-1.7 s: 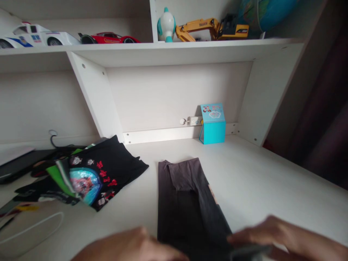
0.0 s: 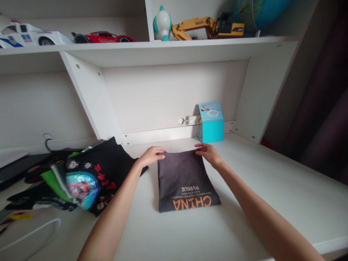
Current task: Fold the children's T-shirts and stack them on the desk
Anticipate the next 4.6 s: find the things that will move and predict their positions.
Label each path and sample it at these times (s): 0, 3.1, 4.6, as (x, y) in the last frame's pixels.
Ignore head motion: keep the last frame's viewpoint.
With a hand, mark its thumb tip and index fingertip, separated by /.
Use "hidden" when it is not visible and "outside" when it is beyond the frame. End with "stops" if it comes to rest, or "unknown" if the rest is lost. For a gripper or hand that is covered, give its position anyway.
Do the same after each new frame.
dark gray printed T-shirt: (186, 181) (289, 180) (294, 179)
black T-shirt with sequin cartoon: (99, 176) (151, 178) (212, 212)
left hand: (166, 157)/(167, 151) (180, 160)/(185, 159) (191, 195)/(194, 179)
right hand: (197, 151)/(196, 146) (260, 168)/(258, 160) (221, 177)/(218, 180)

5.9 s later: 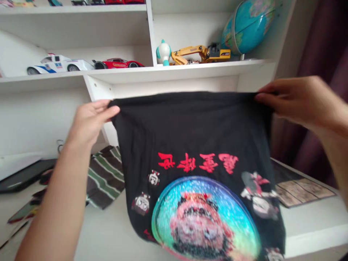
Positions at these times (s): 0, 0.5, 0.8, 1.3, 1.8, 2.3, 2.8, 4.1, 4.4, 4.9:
black T-shirt with sequin cartoon: (198, 178) (186, 127) (194, 196) (196, 197) (195, 195) (194, 196) (191, 196) stops
left hand: (122, 111)/(118, 104) (125, 120)/(118, 113) (141, 236)/(154, 220) (170, 171)/(168, 163) unknown
right hand: (248, 99)/(250, 103) (266, 104)/(262, 99) (265, 210)/(254, 203) (217, 156)/(216, 157) (206, 152)/(208, 152) (204, 152)/(204, 148) (197, 160)/(198, 155) (196, 160)/(199, 154) (191, 157)/(196, 153) (185, 154)/(189, 149)

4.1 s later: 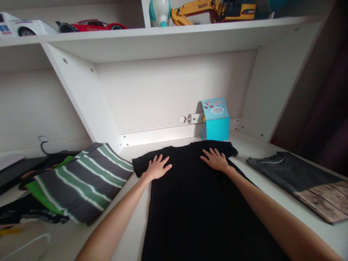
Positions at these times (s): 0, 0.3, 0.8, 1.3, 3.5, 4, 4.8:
black T-shirt with sequin cartoon: (196, 199) (196, 199) (196, 199) (196, 199) (211, 202) (213, 200) (216, 198)
right hand: (201, 157)/(204, 150) (196, 154)/(201, 148) (189, 151)/(193, 144) (220, 189)/(218, 170) unknown

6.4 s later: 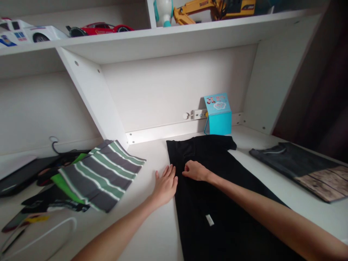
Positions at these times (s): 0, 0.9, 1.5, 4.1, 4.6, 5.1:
right hand: (184, 174)/(186, 175) (211, 216)/(201, 210) (176, 155)/(175, 152) unknown

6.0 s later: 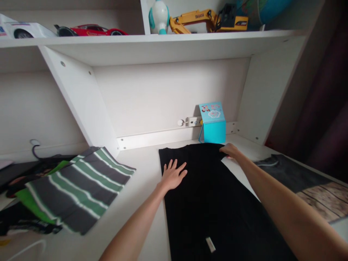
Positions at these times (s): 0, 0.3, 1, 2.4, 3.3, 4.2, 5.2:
black T-shirt with sequin cartoon: (212, 199) (212, 203) (207, 214) (195, 195) (195, 198) (200, 210) (200, 210)
left hand: (186, 171)/(186, 163) (182, 167)/(180, 157) (177, 164)/(178, 158) (178, 163)/(175, 155) (179, 159)/(180, 161) (179, 163)/(171, 154) unknown
right hand: (220, 151)/(222, 152) (201, 142)/(200, 139) (250, 215)/(251, 209) (185, 151)/(187, 146) (183, 153)/(187, 147) (207, 202)/(199, 178) unknown

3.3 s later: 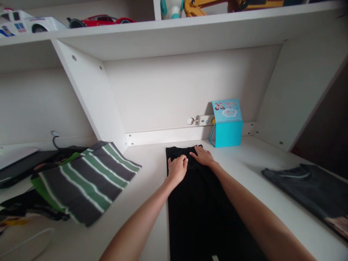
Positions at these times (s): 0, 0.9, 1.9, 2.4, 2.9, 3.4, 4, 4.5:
black T-shirt with sequin cartoon: (201, 203) (206, 219) (206, 219) (198, 191) (198, 192) (199, 190) (213, 206) (213, 206)
left hand: (186, 159)/(188, 161) (186, 163)/(178, 153) unknown
right hand: (191, 152)/(195, 146) (215, 211)/(207, 182) unknown

